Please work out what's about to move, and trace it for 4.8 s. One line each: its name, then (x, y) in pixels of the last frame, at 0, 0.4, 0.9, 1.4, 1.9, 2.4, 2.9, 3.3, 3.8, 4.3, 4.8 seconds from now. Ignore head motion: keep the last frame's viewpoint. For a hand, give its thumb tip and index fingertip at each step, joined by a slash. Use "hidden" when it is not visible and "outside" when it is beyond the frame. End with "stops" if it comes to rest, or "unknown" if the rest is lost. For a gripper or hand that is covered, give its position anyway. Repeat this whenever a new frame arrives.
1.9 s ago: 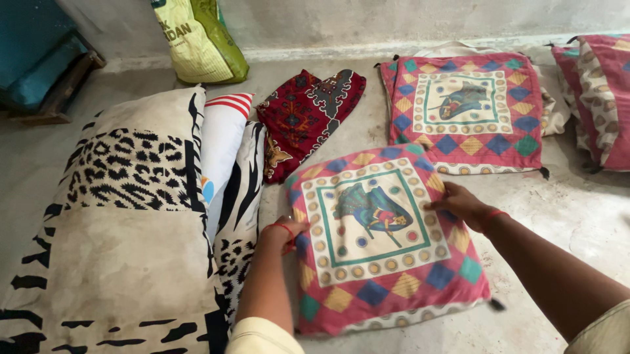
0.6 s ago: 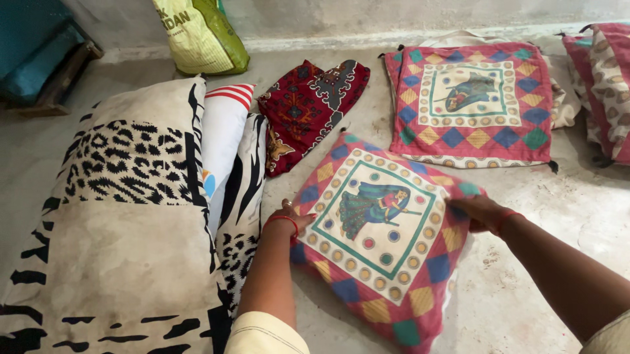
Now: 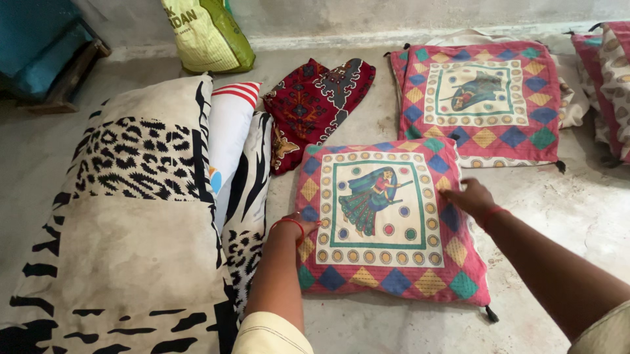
pink patterned cushion with dancer print: (382, 216) (381, 213) (384, 210) (386, 207) (388, 215) (383, 209) (380, 208) (383, 209) (387, 213) (385, 207) (407, 189)
left hand: (322, 223)/(296, 215) (322, 220)/(298, 223) (327, 245)/(307, 241) (323, 242)/(311, 245) (321, 243)/(304, 242) (364, 208)/(349, 173) (366, 197)/(347, 169) (337, 195)/(308, 173) (325, 213)/(300, 211) (326, 202)/(297, 200) (335, 179)/(321, 179)
right hand: (442, 193)/(461, 185) (436, 185)/(441, 186) (440, 208)/(454, 206) (445, 209)/(457, 214) (444, 207)/(459, 211) (392, 195)/(393, 171) (390, 188)/(395, 163) (407, 184)/(419, 162) (431, 197)/(448, 197) (432, 191)/(436, 179) (463, 169)/(469, 157)

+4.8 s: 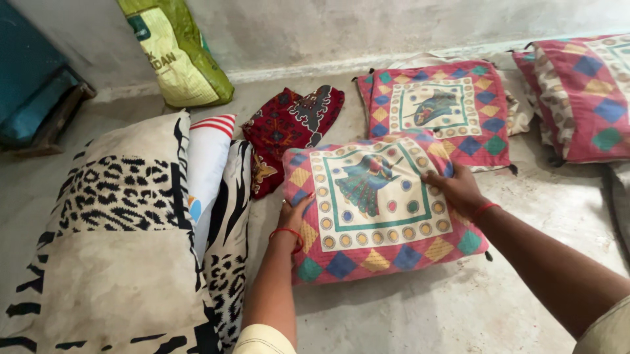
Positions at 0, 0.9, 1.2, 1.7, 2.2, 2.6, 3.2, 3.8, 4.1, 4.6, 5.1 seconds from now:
pink patterned cushion with dancer print: (381, 200) (490, 138) (560, 123) (628, 121) outside outside outside outside stops
beige and green striped cushion: (623, 211) (623, 211) (623, 211) (623, 211) (623, 211) (623, 211) (623, 211) (623, 211) (623, 211) outside outside
left hand: (312, 195)/(300, 196) (441, 116)/(431, 109) (510, 96)/(497, 88) (584, 87)/(563, 86) (587, 122)/(539, 85) (599, 139)/(552, 93) (615, 129)/(572, 87) outside/(593, 190) outside/(606, 213) outside (540, 185)/(536, 193)
right hand: (425, 177)/(431, 166) (595, 94)/(601, 79) outside outside outside outside outside outside outside outside outside

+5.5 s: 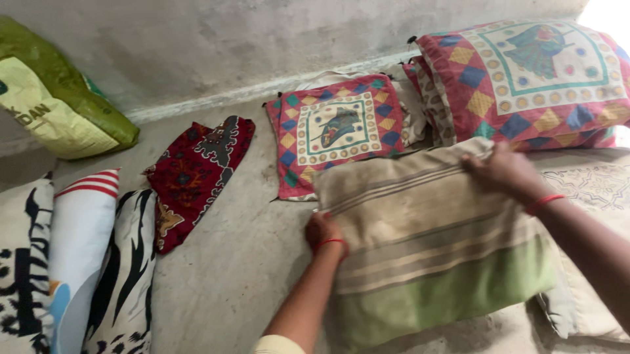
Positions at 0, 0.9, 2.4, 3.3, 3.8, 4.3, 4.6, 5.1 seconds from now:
beige and green striped cushion: (433, 241) (307, 309) (321, 297) (334, 296) stops
pink patterned cushion cover with dotted back: (338, 133) (338, 133) (338, 133) (338, 133) (338, 133) (320, 124) (309, 131) (316, 160)
left hand: (327, 214)/(325, 221) (278, 269)/(256, 236) (282, 301)/(279, 251) (312, 212)/(306, 194) (324, 210)/(314, 189) (317, 202)/(319, 189) (317, 211)/(310, 180) (290, 186)/(289, 185)
right hand: (472, 167)/(479, 155) (323, 280)/(316, 238) (325, 277)/(315, 238) (329, 207)/(332, 193) (338, 203)/(337, 186) (326, 175)/(316, 158) (298, 189)/(283, 168) (265, 231)/(243, 204)

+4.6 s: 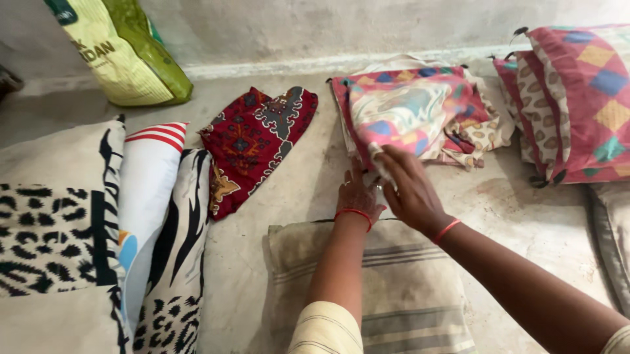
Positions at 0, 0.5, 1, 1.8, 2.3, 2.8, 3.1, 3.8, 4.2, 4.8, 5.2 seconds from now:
pink patterned cushion cover with dotted back: (406, 116) (395, 149) (368, 168) (370, 168) (336, 156) (353, 184) (383, 129) (366, 191) (366, 189) (362, 187) (360, 179)
left hand: (383, 208)/(380, 172) (353, 175)/(348, 172) (309, 158)/(338, 169) (313, 183)/(299, 176) (250, 148)/(179, 145) (276, 190)/(267, 191) (344, 185)/(353, 198) (338, 235)/(324, 235) (311, 234)/(285, 217) (281, 250)/(278, 242) (269, 208)/(260, 207)
right hand: (388, 182)/(379, 154) (358, 225)/(344, 189) (374, 246)/(384, 202) (443, 173)/(439, 170) (440, 148)/(425, 138) (436, 167)/(414, 174) (461, 60)/(417, 66) (403, 175)/(399, 184) (418, 230)/(436, 234) (429, 188)/(433, 185) (434, 192)/(426, 177)

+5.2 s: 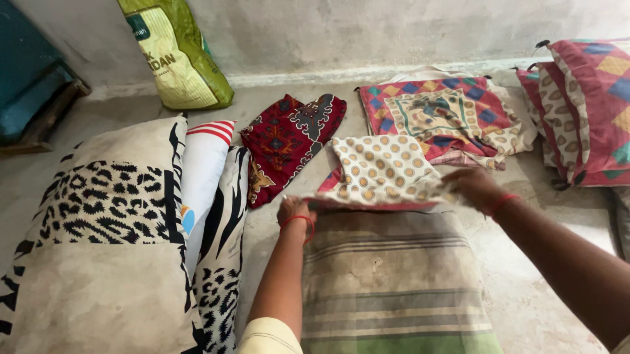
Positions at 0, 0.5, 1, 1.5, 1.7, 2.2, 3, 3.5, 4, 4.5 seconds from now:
pink patterned cushion cover with dotted back: (382, 177) (380, 135) (381, 189) (362, 126) (347, 78) (354, 185) (345, 170) (338, 68) (346, 178) (347, 184)
left hand: (302, 195)/(294, 194) (292, 153)/(290, 122) (302, 219)/(293, 205) (269, 114)/(272, 113) (260, 95)/(240, 69) (283, 241)/(287, 234) (289, 203)/(287, 203) (248, 109)/(226, 90) (286, 231)/(280, 224) (316, 245)/(306, 210)
right hand: (450, 185)/(443, 172) (465, 136)/(470, 102) (464, 200)/(450, 203) (434, 117)/(429, 83) (445, 94)/(445, 50) (440, 218)/(425, 201) (420, 179)/(407, 175) (428, 71)/(424, 35) (429, 203)/(419, 198) (453, 209)/(446, 205)

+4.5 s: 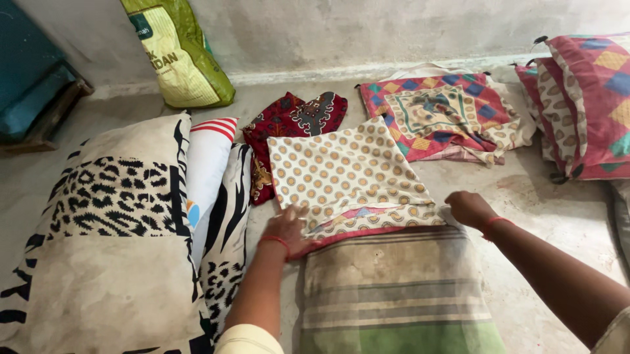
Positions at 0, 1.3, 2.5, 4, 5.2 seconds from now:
beige and green striped cushion: (392, 282) (414, 283) (434, 280) (435, 282) (413, 283)
pink patterned cushion cover with dotted back: (346, 182) (331, 173) (332, 174) (335, 179) (339, 178)
left hand: (317, 243)/(306, 208) (333, 226)/(339, 186) (348, 221)/(357, 206) (341, 218)/(334, 223) (309, 255)/(311, 252)
right hand: (452, 205)/(446, 201) (457, 230)/(452, 210) (391, 218)/(405, 193) (429, 207)/(427, 206) (366, 257)/(350, 224)

